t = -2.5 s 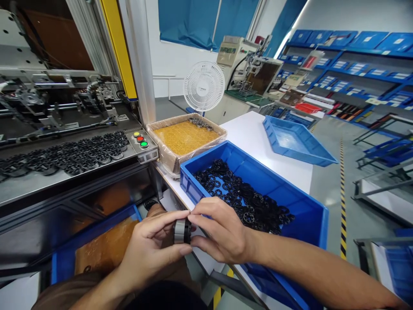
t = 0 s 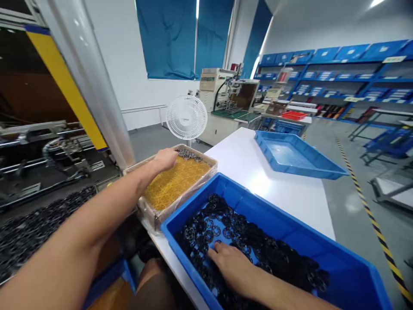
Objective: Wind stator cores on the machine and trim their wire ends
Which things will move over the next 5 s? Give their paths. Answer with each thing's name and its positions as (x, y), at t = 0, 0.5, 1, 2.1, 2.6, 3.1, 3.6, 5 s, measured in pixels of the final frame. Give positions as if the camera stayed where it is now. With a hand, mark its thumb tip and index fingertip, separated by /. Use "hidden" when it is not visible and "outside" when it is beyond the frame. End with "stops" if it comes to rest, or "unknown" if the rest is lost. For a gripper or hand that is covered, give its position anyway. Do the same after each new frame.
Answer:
left hand: (180, 162)/(179, 156) (200, 161)/(198, 155) (198, 165)/(196, 161) unknown
right hand: (225, 269)/(210, 258) (223, 270)/(212, 270) (230, 264)/(215, 258) unknown

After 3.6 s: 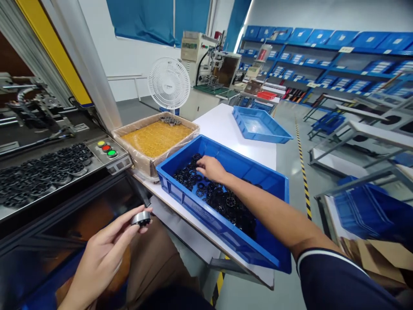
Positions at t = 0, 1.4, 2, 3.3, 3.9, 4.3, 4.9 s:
steel stator core: (141, 218) (149, 241) (145, 249) outside hidden hidden hidden
black plastic end cap: hidden (155, 240) (152, 251) outside hidden hidden hidden
left hand: (138, 226)/(143, 207) (167, 257)/(157, 219) (161, 273)/(156, 228) outside (25, 195)/(13, 178) (62, 176)/(53, 158) (98, 159)/(80, 134)
right hand: (194, 167)/(195, 164) (169, 245)/(151, 233) (166, 254)/(146, 245) unknown

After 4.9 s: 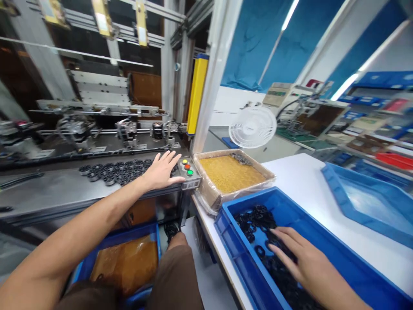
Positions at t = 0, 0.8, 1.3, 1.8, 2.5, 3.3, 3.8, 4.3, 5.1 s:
steel stator core: hidden hidden hidden (208, 218) outside (209, 278) (211, 285) (213, 280) (224, 305)
black plastic end cap: hidden hidden hidden (265, 245) outside (211, 286) (212, 297) (206, 279) hidden
black plastic end cap: hidden hidden hidden hidden hidden hidden hidden (240, 300) outside
left hand: (184, 178)/(181, 155) (237, 160)/(236, 156) unknown

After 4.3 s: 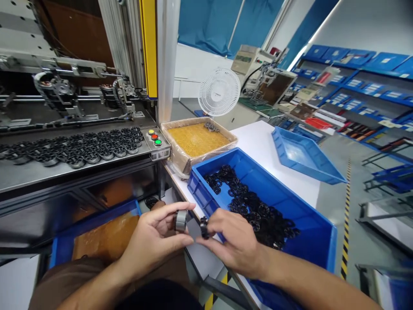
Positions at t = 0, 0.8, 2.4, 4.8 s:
steel stator core: (181, 220) (191, 234) (196, 240) hidden
black plastic end cap: (204, 227) (200, 235) (203, 247) hidden
left hand: (194, 239)/(194, 207) (203, 255)/(203, 217) (194, 259)/(204, 220) (103, 251)/(104, 246)
right hand: (200, 233)/(208, 232) (206, 241)/(203, 228) (204, 245)/(206, 203) unknown

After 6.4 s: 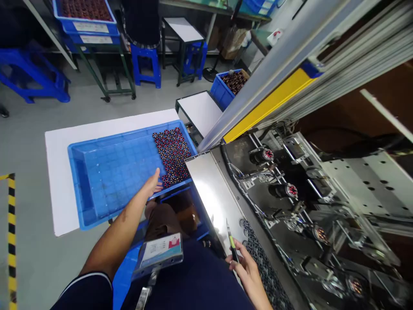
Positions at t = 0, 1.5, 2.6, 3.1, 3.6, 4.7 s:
green and black wire cutters: (232, 243) (258, 155) (269, 185) (282, 197) (284, 198) (323, 256)
left hand: (164, 175)/(163, 176) (223, 211)/(223, 206) unknown
right hand: (232, 257)/(230, 240) (263, 150)/(257, 148) (285, 188)/(275, 173) (287, 196)/(284, 193) (292, 196)/(287, 193) (330, 257)/(321, 248)

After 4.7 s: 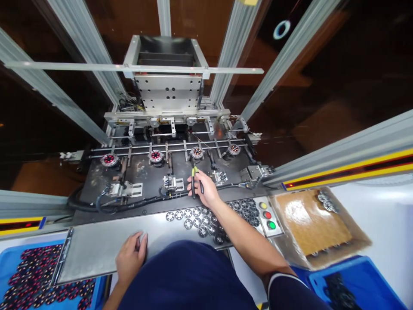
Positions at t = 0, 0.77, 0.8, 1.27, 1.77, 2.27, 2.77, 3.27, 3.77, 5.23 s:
green and black wire cutters: (195, 177) (196, 173) (196, 173) (229, 193) (239, 172) (240, 170) stops
right hand: (195, 173)/(192, 171) (197, 168)/(195, 169) (196, 168)/(195, 169) (233, 196)/(221, 187) (241, 169)/(237, 167) (243, 168)/(239, 166) (245, 166)/(239, 165) (244, 166)/(238, 164) (242, 166)/(238, 165) (241, 164)/(236, 164)

